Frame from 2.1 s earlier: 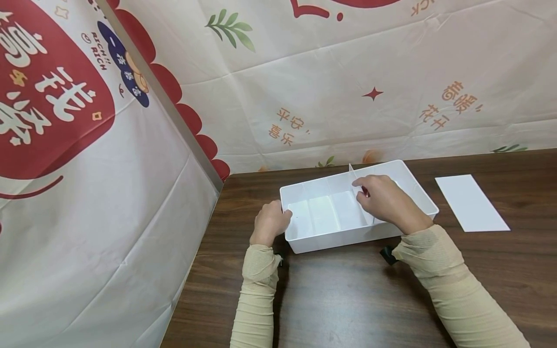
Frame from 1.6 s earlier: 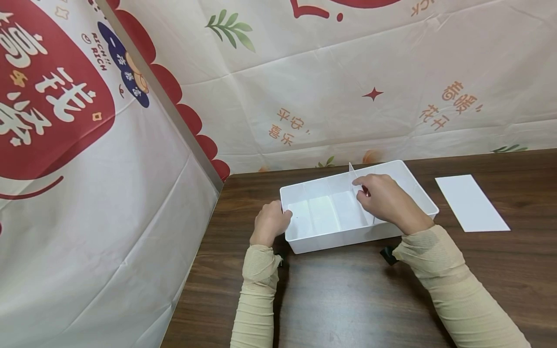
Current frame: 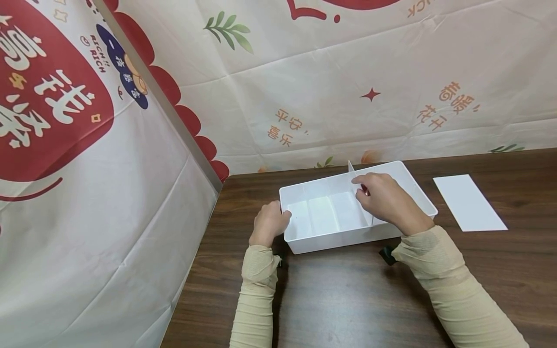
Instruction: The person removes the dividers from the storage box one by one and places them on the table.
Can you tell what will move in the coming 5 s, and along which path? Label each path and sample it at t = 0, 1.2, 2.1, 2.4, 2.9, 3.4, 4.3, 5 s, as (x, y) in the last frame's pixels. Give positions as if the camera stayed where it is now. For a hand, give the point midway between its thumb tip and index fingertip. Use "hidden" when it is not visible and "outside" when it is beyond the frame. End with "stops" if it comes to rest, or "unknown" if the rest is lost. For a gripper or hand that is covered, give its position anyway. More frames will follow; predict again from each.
right hand: (365, 186) (365, 184) (366, 182) (365, 182) (367, 181) (368, 179) (371, 177) (373, 175)

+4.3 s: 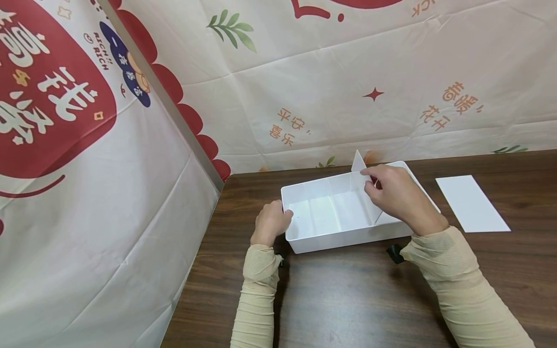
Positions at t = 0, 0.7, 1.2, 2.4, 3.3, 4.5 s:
white plastic divider: (366, 188) (368, 186) (368, 185) (379, 183) (433, 180) (492, 180)
right hand: (374, 177) (376, 175) (377, 175) (390, 173) (450, 170) (511, 170)

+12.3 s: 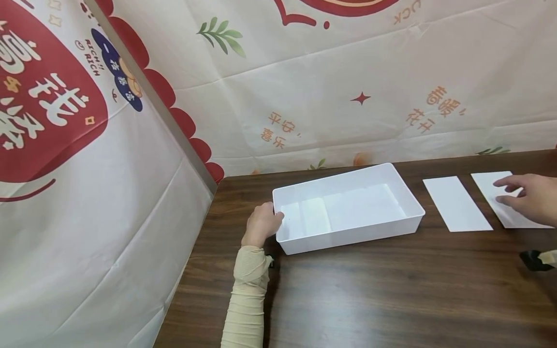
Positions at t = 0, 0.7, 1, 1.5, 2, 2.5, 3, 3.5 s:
right hand: (501, 190) (450, 180) (429, 179) (407, 182) (385, 187) (366, 190) (350, 193) (333, 196)

